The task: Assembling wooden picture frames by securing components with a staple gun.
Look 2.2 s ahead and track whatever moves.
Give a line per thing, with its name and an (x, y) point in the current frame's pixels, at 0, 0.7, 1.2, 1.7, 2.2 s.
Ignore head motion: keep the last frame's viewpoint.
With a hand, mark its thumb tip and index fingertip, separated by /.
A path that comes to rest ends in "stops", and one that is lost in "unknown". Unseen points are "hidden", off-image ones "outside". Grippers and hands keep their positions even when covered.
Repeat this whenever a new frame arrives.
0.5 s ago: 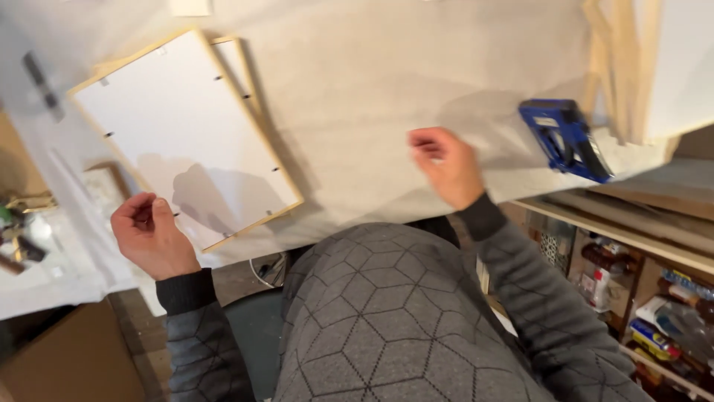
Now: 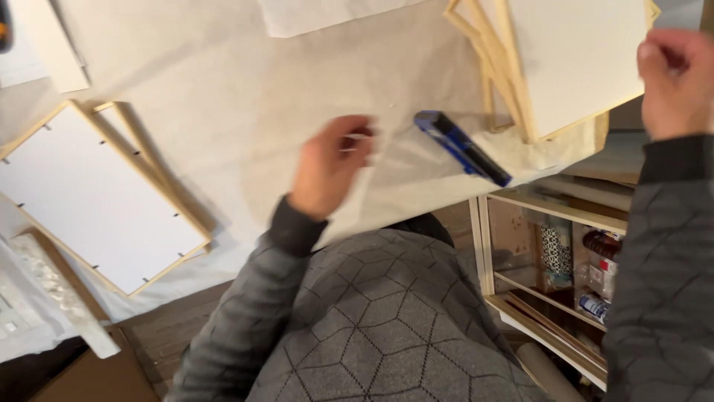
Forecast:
wooden picture frame with plain white backing: (578, 56) (581, 36) (416, 105) (301, 156) (289, 154)
left hand: (366, 143)/(370, 121) (541, 84)/(521, 64) (311, 163)/(301, 131) (257, 199)/(247, 183) (165, 247)/(128, 243)
right hand: (652, 57)/(656, 42) (644, 11)/(640, 3) (475, 129)/(521, 78) (338, 178)/(358, 151) (349, 194)/(359, 160)

